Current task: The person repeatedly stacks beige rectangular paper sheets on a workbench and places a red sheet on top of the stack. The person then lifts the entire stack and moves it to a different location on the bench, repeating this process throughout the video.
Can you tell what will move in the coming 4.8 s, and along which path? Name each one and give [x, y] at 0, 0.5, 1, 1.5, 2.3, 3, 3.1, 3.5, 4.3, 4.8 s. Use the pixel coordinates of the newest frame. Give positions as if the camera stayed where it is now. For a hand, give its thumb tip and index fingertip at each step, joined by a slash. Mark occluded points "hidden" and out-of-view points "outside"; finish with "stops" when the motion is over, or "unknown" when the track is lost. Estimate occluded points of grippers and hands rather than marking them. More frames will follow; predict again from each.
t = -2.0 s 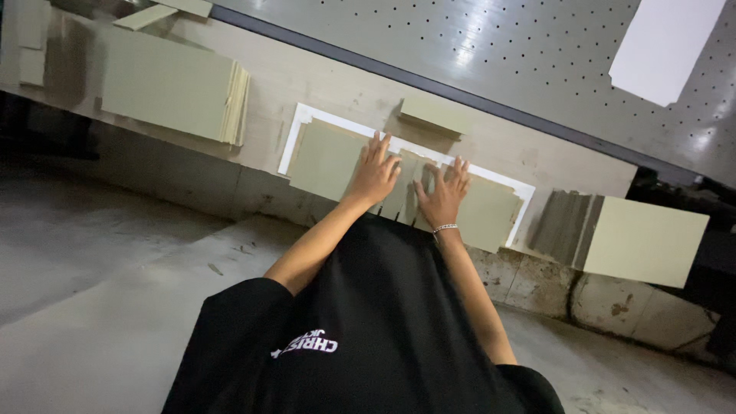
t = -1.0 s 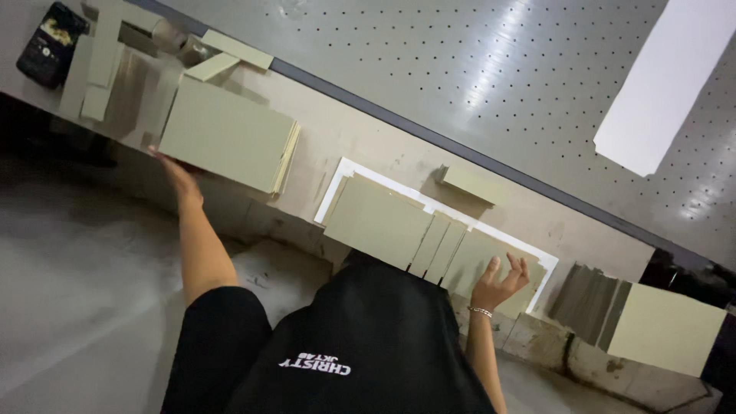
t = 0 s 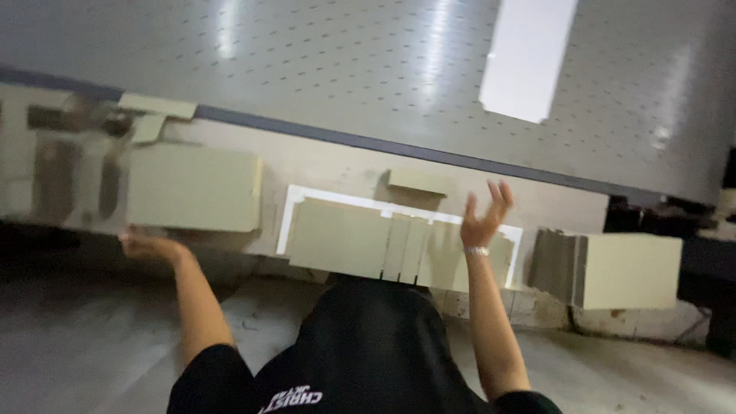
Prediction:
red cover sheet with white back: [528, 52] [522, 26] [532, 18] [605, 227] [419, 284] [433, 276] [436, 275] [434, 272] [400, 267] [396, 265]
left hand: [121, 240]/[123, 234] [246, 279]/[247, 276] [303, 236]/[293, 245] [387, 148]/[382, 144] [274, 229]/[286, 218] [289, 234]/[299, 219] [288, 233]/[298, 218] [287, 227]/[296, 212] [287, 226]/[298, 210] [288, 221]/[298, 207]
right hand: [475, 193]/[489, 183] [445, 114]/[478, 79] [504, 83]/[503, 71] outside [500, 269]/[507, 254] [498, 257]/[504, 249] [501, 258]/[508, 248] [503, 258]/[510, 247] [497, 256]/[507, 247] [496, 257]/[506, 247]

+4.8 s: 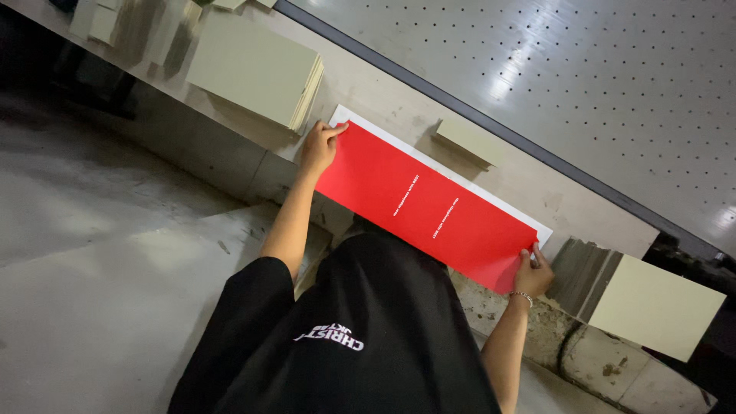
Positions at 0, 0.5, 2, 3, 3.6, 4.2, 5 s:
red cover sheet with white back: [425, 207] [419, 207] [405, 195] [409, 194] [415, 194] [421, 193] outside
left hand: [335, 138]/[349, 128] [347, 146]/[352, 127] [371, 149]/[366, 121] [392, 166]/[389, 138] [399, 228]/[422, 230] [394, 202]/[415, 196] outside
right hand: [522, 249]/[536, 243] [526, 249]/[536, 245] [474, 219]/[504, 204] [451, 220]/[471, 217] [438, 246]/[432, 221] [489, 248]/[486, 236] [686, 74]/[706, 66]

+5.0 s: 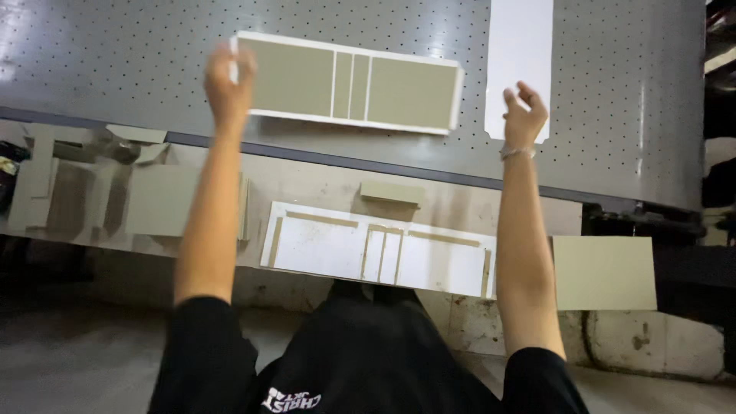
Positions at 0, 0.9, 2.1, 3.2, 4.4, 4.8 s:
red cover sheet with white back: [347, 84] [238, 79] [238, 79] [238, 79] [238, 79] hidden
beige rectangular board: [412, 94] [293, 71] [293, 71] [293, 71] hidden hidden
narrow beige spine strip: [360, 87] [343, 86] [343, 86] hidden hidden hidden
beige rectangular board: [604, 273] [615, 277] [463, 276] [438, 270] stops
beige rectangular board: hidden hidden hidden [168, 212] [315, 257] [318, 249]
left hand: [248, 54]/[245, 61] [349, 251]/[346, 243] [338, 247]/[336, 243] [283, 249]/[269, 262] [333, 291]/[340, 278] [323, 281]/[343, 271]
right hand: [507, 93]/[518, 83] [576, 324]/[598, 280] [442, 294]/[430, 283] [422, 297]/[406, 282] stops

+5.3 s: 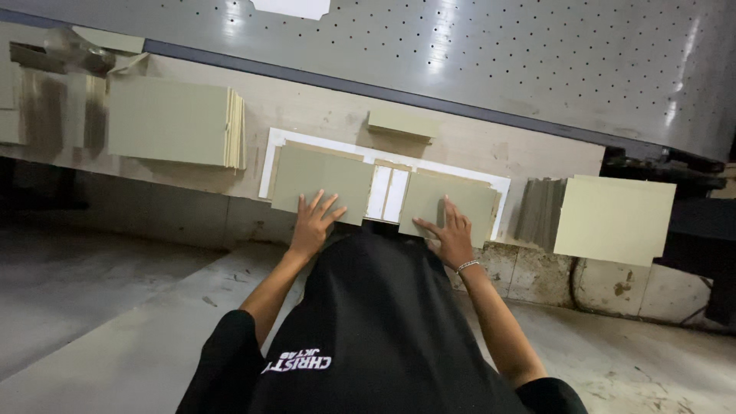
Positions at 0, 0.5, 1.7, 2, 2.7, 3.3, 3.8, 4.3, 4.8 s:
left hand: [327, 215]/[347, 208] [367, 165]/[367, 149] [379, 217]/[378, 192] [383, 222]/[382, 196] [377, 218]/[380, 195] [377, 215]/[382, 186] [379, 214]/[385, 183] [379, 200]/[381, 177] [364, 179]/[363, 178]
right hand: [428, 240]/[416, 220] [400, 143]/[408, 113] [390, 214]/[402, 193] [385, 212]/[397, 193] [390, 212]/[396, 189] [386, 202]/[402, 170] [388, 199]/[402, 168] [402, 200]/[422, 169] [444, 201]/[449, 189]

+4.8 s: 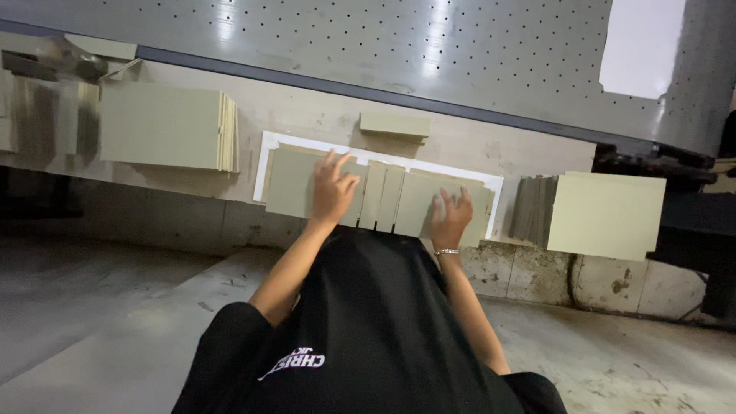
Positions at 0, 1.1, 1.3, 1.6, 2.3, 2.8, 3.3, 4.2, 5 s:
red cover sheet with white back: [642, 44] [642, 44] [642, 44] [642, 44] [642, 44] outside outside [568, 106] [403, 199]
left hand: [357, 180]/[355, 179] [336, 192]/[330, 165] [346, 193]/[338, 170] [360, 188]/[364, 169] [372, 185]/[369, 170] [369, 179]/[370, 172] [381, 166]/[370, 170] [365, 62]/[370, 59] [257, 156]/[265, 143]
right hand: [437, 200]/[441, 188] [432, 208]/[438, 200] [416, 213]/[425, 199] [400, 209]/[405, 191] [438, 158]/[454, 141] [448, 81]/[476, 41] [515, 2]/outside outside [481, 212]/[485, 196]

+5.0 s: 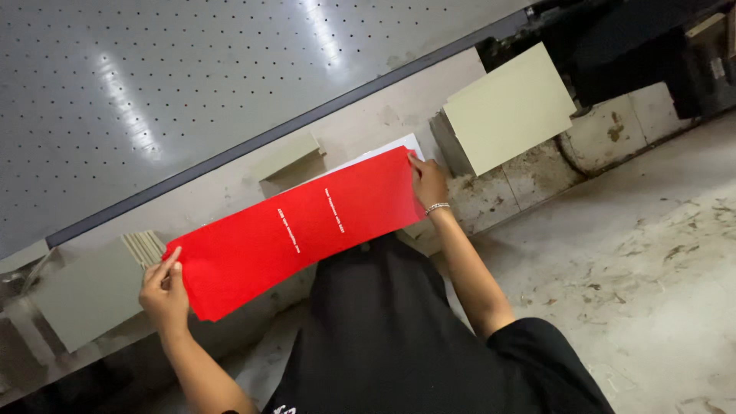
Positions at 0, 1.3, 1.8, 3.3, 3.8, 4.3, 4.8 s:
red cover sheet with white back: [308, 223] [301, 223] [249, 264] [228, 251] [236, 259] [211, 267] [227, 270]
left hand: [177, 265]/[176, 251] [189, 263]/[192, 250] [210, 267]/[210, 249] [231, 247]/[200, 240] [324, 214]/[315, 209] [248, 236]/[229, 221] [312, 256]/[290, 224]
right hand: [414, 171]/[407, 155] [410, 168]/[407, 156] [416, 168]/[409, 155] [303, 215]/[297, 196] [366, 177]/[375, 147] [256, 254]/[239, 239] [358, 221]/[356, 190]

